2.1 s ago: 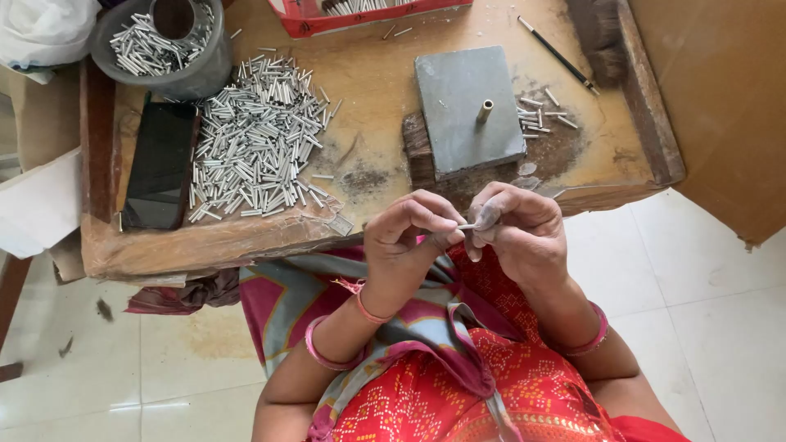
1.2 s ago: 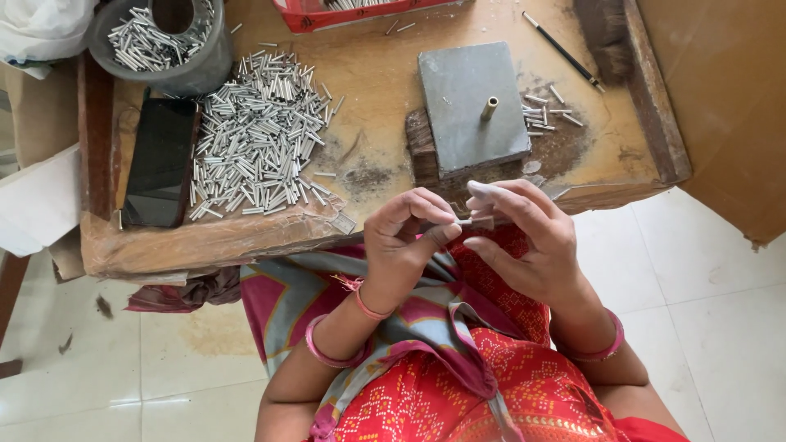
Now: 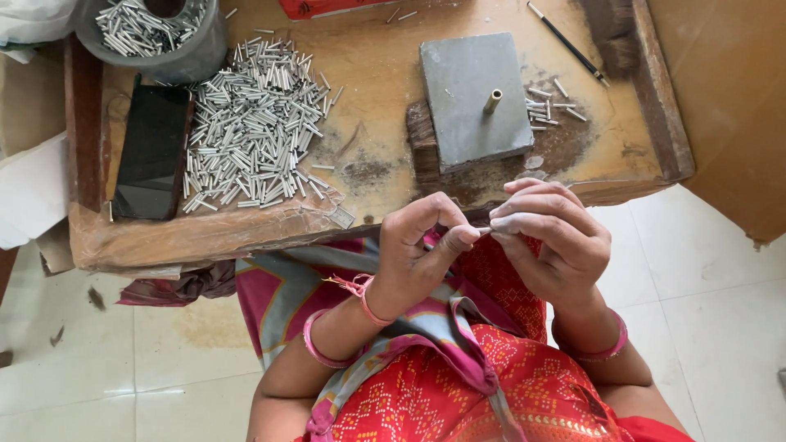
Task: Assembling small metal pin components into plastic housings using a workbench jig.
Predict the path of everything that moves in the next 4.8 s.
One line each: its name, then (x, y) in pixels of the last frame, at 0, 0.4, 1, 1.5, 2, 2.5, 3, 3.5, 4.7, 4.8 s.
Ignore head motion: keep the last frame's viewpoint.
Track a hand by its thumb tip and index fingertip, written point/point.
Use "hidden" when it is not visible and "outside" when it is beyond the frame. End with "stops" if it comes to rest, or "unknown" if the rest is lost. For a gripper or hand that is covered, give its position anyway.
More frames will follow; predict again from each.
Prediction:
small silver metal tube: (484, 230) (484, 230) (515, 127) hidden hidden hidden hidden hidden hidden hidden
tuft of brown bristles: hidden hidden hidden hidden hidden (416, 144) (431, 170) (449, 200) (451, 192) (449, 191)
left hand: (475, 231)/(465, 234) (483, 234)/(469, 234) (440, 120)/(434, 98) (421, 81)/(424, 81) (403, 135)/(401, 127) (410, 153)/(407, 141) (441, 193)/(448, 183) (443, 204)/(439, 204) (350, 173)/(351, 163) (349, 174)/(354, 163)
right hand: (490, 226)/(503, 219) (491, 230)/(503, 224) (528, 128)/(534, 127) (492, 145)/(494, 143) (422, 151)/(419, 138) (428, 144)/(429, 128) (471, 190)/(460, 183) (458, 209)/(461, 196) (453, 193)/(458, 185) (453, 194)/(458, 186)

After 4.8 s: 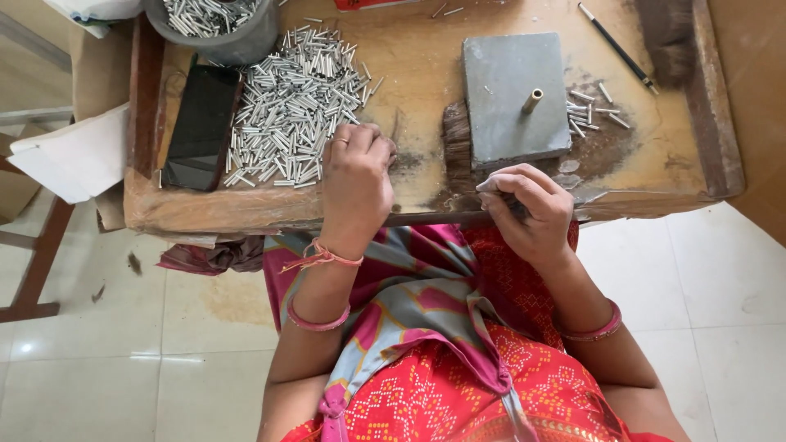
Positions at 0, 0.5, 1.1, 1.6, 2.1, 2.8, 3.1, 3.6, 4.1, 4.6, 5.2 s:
small silver metal tube: hidden hidden hidden (516, 216) (512, 215) (519, 224) (526, 221) (537, 225) (537, 213) (546, 144) hidden
tuft of brown bristles: (481, 189) (504, 195) hidden hidden hidden hidden hidden hidden hidden hidden hidden
left hand: (384, 165)/(391, 154) (486, 194)/(499, 181) (491, 226)/(505, 211) (505, 224)/(496, 217) (503, 222)/(493, 218) (504, 224)/(499, 224) (516, 227)/(505, 222) (526, 223)/(510, 225) (526, 213)/(513, 217) (512, 171)/(473, 108) (424, 75)/(465, 72)
right hand: (485, 192)/(492, 184) (524, 192)/(514, 189) (521, 228)/(509, 211) (536, 219)/(535, 215) (519, 225)/(523, 218) (522, 230)/(538, 207) (530, 224)/(541, 213) (536, 227)/(552, 220) (539, 213)/(552, 213) (555, 147)/(565, 149) (500, 140)/(502, 133)

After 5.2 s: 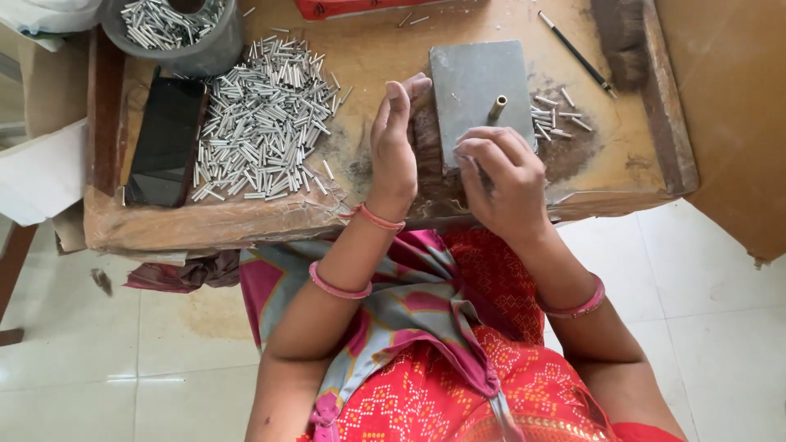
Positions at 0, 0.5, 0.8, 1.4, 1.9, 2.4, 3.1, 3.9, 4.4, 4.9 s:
tuft of brown bristles: hidden hidden hidden hidden (472, 207) (410, 183) (432, 190) (390, 177) (435, 199) (490, 189)
left hand: (389, 88)/(431, 82) (410, 129)/(408, 123) (416, 150)/(416, 136) (461, 203)/(475, 194) (457, 204)/(463, 198) (395, 184)/(398, 180) (411, 194)/(414, 184) (375, 175)/(373, 174) (434, 200)/(432, 203) (430, 184)/(432, 163)
right hand: (467, 149)/(469, 142) (430, 149)/(426, 130) (431, 151)/(428, 133) (486, 201)/(478, 201) (480, 199)/(487, 198) (461, 175)/(462, 171) (443, 195)/(442, 176) (438, 172)/(436, 158) (443, 208)/(443, 196) (495, 187)/(501, 183)

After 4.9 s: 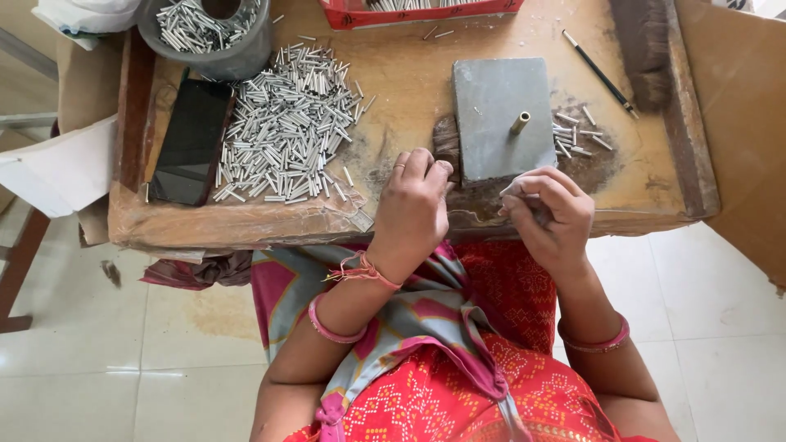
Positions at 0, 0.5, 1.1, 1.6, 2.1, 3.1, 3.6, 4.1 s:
small silver metal tube: (348, 176) (348, 176) (409, 189) (476, 204) (485, 214) (501, 232) stops
tuft of brown bristles: (504, 195) (497, 193) (494, 198) (487, 204) hidden hidden hidden hidden
left hand: (444, 189)/(447, 168) (437, 222)/(421, 163) (361, 177)/(367, 162) (472, 210)/(479, 195) (484, 234)/(489, 215) (491, 240)/(482, 233) stops
right hand: (509, 193)/(515, 190) (501, 192)/(508, 188) (497, 197)/(505, 192) (506, 203)/(497, 199) (506, 231)/(495, 213) (520, 236)/(520, 229) (517, 239)/(516, 233) (503, 238)/(509, 218)

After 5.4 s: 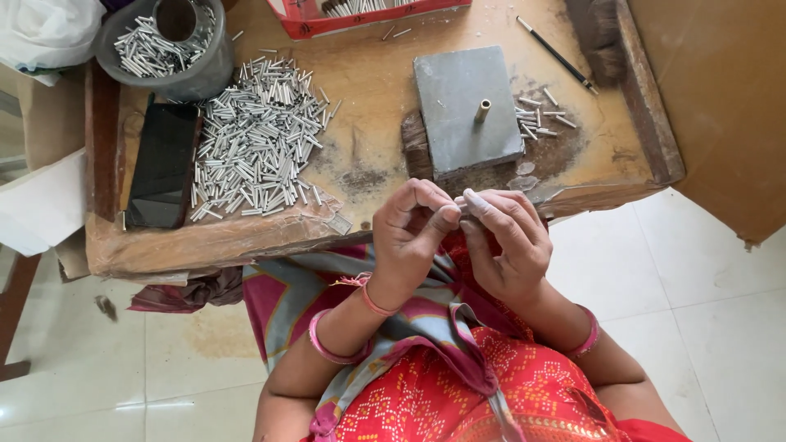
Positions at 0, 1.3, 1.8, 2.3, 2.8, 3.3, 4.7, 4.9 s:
small silver metal tube: (459, 204) (574, 131) stops
tuft of brown bristles: hidden hidden hidden hidden (442, 207) (381, 180) (442, 204) (453, 200)
left hand: (458, 210)/(448, 212) (373, 96)/(394, 95) (403, 160)/(405, 146) (431, 203)/(439, 172) (427, 205)/(432, 199) (371, 182)/(368, 178) (419, 209)/(433, 187) (439, 208)/(442, 196)
right hand: (468, 214)/(471, 197) (415, 155)/(409, 140) (418, 157)/(415, 143) (458, 187)/(456, 182) (448, 198)/(452, 197) (422, 179)/(420, 168) (442, 209)/(446, 203) (472, 199)/(464, 198)

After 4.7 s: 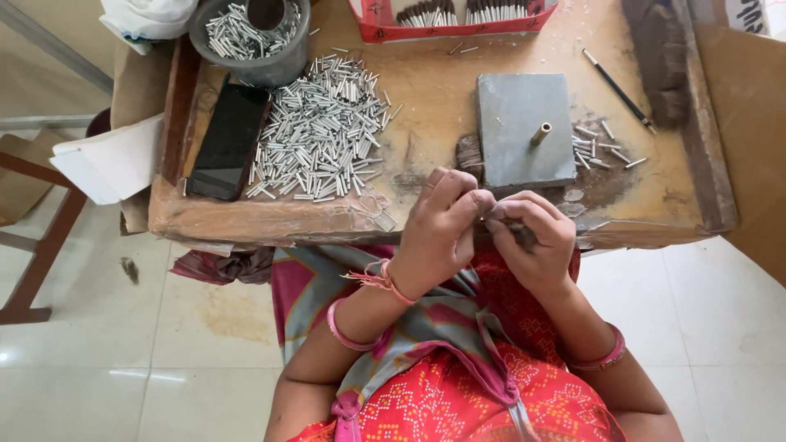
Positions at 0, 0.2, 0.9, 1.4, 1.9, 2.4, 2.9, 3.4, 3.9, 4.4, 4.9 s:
small silver metal tube: (481, 219) (484, 221) (494, 229) (501, 235) (500, 230) (505, 236) (501, 231) (504, 233) (513, 240) (517, 246) (515, 220)
left hand: (468, 216)/(487, 197) (490, 217)/(496, 206) (493, 249)/(502, 236) (494, 240)/(490, 235) (490, 233)/(481, 229) (498, 241)/(490, 233) (495, 237)/(489, 231) (498, 234)/(494, 232) (506, 245)/(498, 240) (513, 245)/(498, 246) (508, 217)/(498, 225)
right hand: (488, 219)/(494, 214) (520, 214)/(512, 212) (516, 247)/(512, 235) (519, 237)/(519, 232) (515, 236)/(516, 230) (523, 238)/(524, 235) (516, 232)/(518, 228) (518, 236)/(519, 228) (519, 242)/(530, 230) (521, 245)/(531, 240) (518, 220)/(528, 216)

